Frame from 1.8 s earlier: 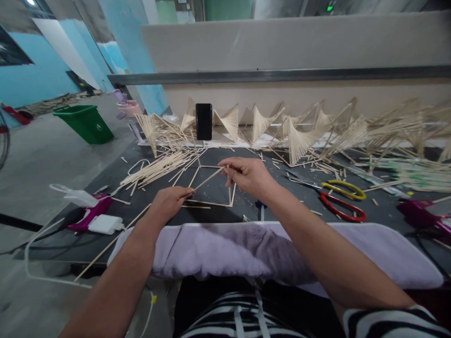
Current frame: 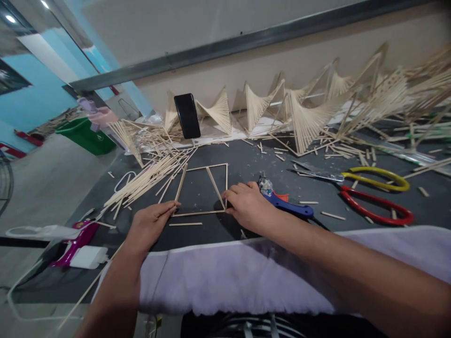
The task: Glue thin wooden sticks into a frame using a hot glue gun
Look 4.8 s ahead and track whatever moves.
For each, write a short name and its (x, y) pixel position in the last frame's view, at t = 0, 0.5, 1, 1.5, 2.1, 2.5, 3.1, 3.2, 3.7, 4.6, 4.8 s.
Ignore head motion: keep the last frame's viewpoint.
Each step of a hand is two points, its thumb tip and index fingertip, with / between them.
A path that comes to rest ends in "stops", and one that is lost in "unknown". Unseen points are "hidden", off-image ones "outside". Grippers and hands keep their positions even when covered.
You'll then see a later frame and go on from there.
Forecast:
thin wooden stick: (180, 189) (185, 191) (180, 195) (181, 195) (180, 200) (180, 197) (180, 198) (180, 198) (180, 197) (181, 197) (176, 199)
left hand: (174, 209)/(179, 206) (171, 211)/(178, 207) (170, 214)/(179, 207) (168, 214)/(178, 208) (170, 215)/(179, 208) (165, 213)/(171, 208) (167, 217)/(175, 213) (168, 218)/(176, 214) (170, 216)/(174, 218) (169, 216)/(173, 218) (168, 211)/(178, 198)
right hand: (230, 210)/(225, 201) (210, 173)/(197, 164) (194, 177)/(180, 178) (190, 179)/(181, 176) (189, 180)/(185, 181) (190, 177)/(186, 183) (192, 176)/(186, 183) (192, 177)/(186, 183) (191, 177)/(189, 184) stops

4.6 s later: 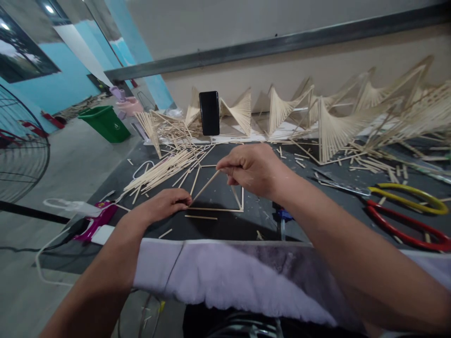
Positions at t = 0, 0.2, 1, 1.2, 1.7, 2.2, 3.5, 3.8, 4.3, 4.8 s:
blue hot glue gun: (283, 212) (283, 212) (283, 212) (283, 212) (283, 212) (283, 212) (283, 212) (283, 212) (283, 212) (290, 202)
left hand: (188, 206)/(191, 208) (190, 200)/(199, 189) (224, 181)/(230, 178) (224, 181)/(228, 177) (227, 178)/(229, 179) (227, 179)/(224, 186) (227, 178)/(222, 188) (227, 179)/(222, 188) (228, 178)/(226, 186) (229, 178)/(230, 182)
right hand: (224, 168)/(218, 175) (223, 168)/(218, 176) (222, 171)/(215, 173) (222, 171)/(214, 170) (222, 170)/(212, 170) (224, 172)/(212, 172) (228, 171)/(220, 178) (228, 172)/(221, 180) (242, 158)/(230, 139) (305, 211)/(290, 191)

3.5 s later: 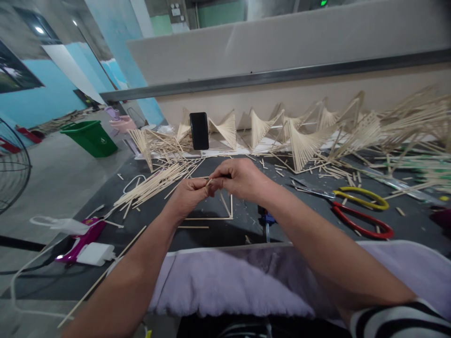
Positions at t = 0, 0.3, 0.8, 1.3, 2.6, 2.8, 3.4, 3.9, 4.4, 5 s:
blue hot glue gun: (266, 216) (266, 216) (266, 216) (271, 208) (252, 178) (251, 178) (253, 184) (249, 169) (247, 168) (242, 159)
right hand: (217, 182)/(211, 188) (217, 183)/(211, 189) (228, 171)/(217, 155) (284, 213)/(271, 198) (245, 195)/(259, 203) (244, 195)/(258, 204) (247, 200)/(258, 206) (245, 189)/(263, 198) (245, 190)/(254, 192) (242, 177)/(254, 184)

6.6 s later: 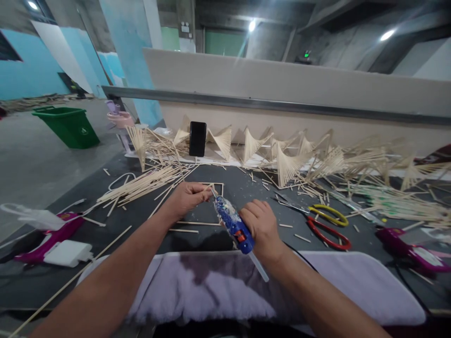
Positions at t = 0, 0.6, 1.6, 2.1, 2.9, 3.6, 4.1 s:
blue hot glue gun: (235, 226) (233, 222) (256, 176) (252, 175) (256, 176) (256, 200) (253, 209)
right hand: (236, 219)/(241, 224) (238, 215)/(240, 222) (249, 177)/(252, 191) (245, 175)/(255, 193) (248, 180)/(256, 194) (257, 208)/(258, 200) (265, 217)/(254, 197)

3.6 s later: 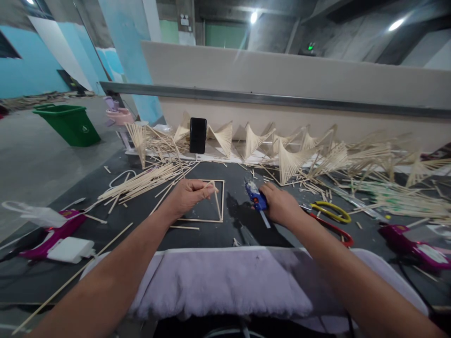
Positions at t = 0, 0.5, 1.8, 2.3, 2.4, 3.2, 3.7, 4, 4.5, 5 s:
thin wooden stick: (199, 195) (198, 195) (199, 196) (199, 197) (199, 197) (190, 199) stops
blue hot glue gun: (256, 197) (254, 206) (260, 210) stops
left hand: (214, 190)/(213, 197) (214, 190)/(213, 197) (214, 191)/(213, 198) (213, 191)/(212, 199) (211, 192)/(212, 199) (201, 193)/(203, 196) stops
right hand: (258, 205)/(259, 197) (266, 214)/(255, 194) (210, 187)/(217, 190) (212, 186)/(218, 192) (212, 185)/(218, 191) (211, 186)/(216, 190) (211, 189)/(214, 195) stops

